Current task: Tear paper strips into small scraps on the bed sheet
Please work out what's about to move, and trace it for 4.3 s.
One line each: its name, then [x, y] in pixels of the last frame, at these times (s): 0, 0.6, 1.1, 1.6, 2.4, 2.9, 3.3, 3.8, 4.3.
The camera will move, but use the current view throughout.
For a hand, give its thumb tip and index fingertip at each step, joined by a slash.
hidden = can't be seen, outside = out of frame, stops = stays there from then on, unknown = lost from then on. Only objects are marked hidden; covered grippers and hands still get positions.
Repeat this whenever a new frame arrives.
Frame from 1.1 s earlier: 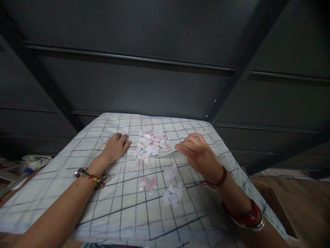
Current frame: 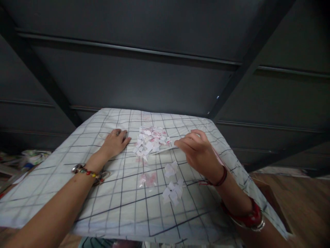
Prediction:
white plastic tweezers: [165, 149] [165, 153] [162, 153] [164, 158] [163, 162] [164, 156] [169, 150] [174, 147] [172, 153]
right hand: [189, 144]/[176, 149] [189, 145]/[175, 150] [186, 147]/[172, 151] [186, 149]/[172, 155] [185, 149]/[172, 157] [188, 147]/[175, 153] [191, 144]/[178, 147] [193, 139]/[182, 143] [192, 146]/[183, 151]

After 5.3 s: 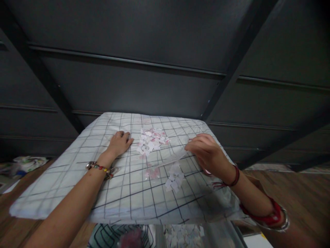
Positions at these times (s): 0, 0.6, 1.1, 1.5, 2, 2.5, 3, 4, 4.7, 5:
white plastic tweezers: [175, 157] [169, 168] [175, 151] [171, 144] [155, 156] [156, 154] [152, 153] [157, 155] [169, 142] [171, 140]
right hand: [194, 147]/[184, 153] [183, 163]/[175, 167] [200, 147]/[191, 152] [186, 138]/[179, 141] [171, 150]/[168, 157] [173, 148]/[168, 155] [170, 147]/[164, 152] [179, 148]/[170, 155] [183, 136]/[176, 139] [187, 135]/[179, 137]

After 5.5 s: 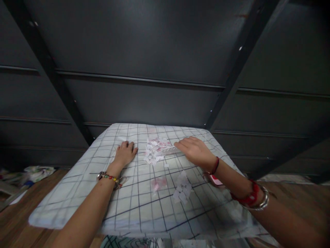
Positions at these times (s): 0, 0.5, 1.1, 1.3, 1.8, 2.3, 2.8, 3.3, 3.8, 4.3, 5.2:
white plastic tweezers: [169, 149] [171, 155] [183, 162] [178, 159] [176, 151] [177, 152] [179, 152] [178, 154] [178, 159] [186, 164] [176, 155]
right hand: [183, 145]/[176, 148] [183, 150]/[180, 153] [194, 149]/[188, 154] [193, 148]/[185, 152] [188, 143]/[178, 146] [187, 145]/[180, 146] [193, 145]/[185, 147] [192, 148]/[185, 150] [192, 148]/[185, 153] [197, 152]/[190, 159] [191, 149]/[186, 154]

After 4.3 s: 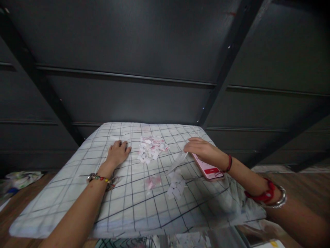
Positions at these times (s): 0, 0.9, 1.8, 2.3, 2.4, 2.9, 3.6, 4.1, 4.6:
white plastic tweezers: [178, 161] [169, 152] [169, 152] [168, 154] [169, 154] [168, 160] [166, 166] [162, 168] [170, 156]
right hand: [189, 149]/[183, 155] [182, 146]/[178, 151] [183, 146]/[180, 152] [183, 147]/[180, 154] [183, 148]/[180, 154] [183, 151]/[179, 157] [179, 155]/[177, 162] [174, 156]/[176, 164] [183, 148]/[180, 155]

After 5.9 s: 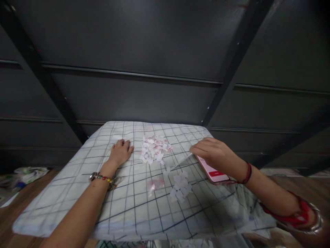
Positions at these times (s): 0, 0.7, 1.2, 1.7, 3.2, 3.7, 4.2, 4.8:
white plastic tweezers: [182, 162] [183, 161] [178, 153] [178, 155] [175, 162] [180, 157] [180, 162] [178, 170]
right hand: [197, 149]/[194, 156] [195, 149]/[190, 154] [192, 144]/[187, 148] [193, 147]/[189, 151] [192, 154]/[185, 160] [200, 153]/[193, 160] [199, 158]/[192, 164] [203, 164]/[193, 171]

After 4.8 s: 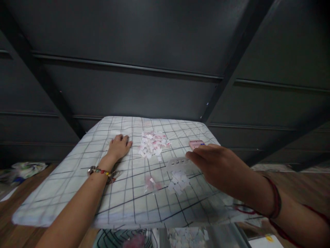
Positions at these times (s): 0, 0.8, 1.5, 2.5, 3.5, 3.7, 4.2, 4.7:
white plastic tweezers: [177, 163] [175, 147] [175, 154] [172, 147] [169, 165] [175, 160] [173, 152] [176, 148]
right hand: [202, 158]/[192, 165] [192, 142]/[185, 147] [191, 144]/[185, 150] [183, 142]/[179, 144] [187, 157]/[182, 165] [192, 155]/[188, 162] [193, 146]/[188, 154] [193, 142]/[186, 147]

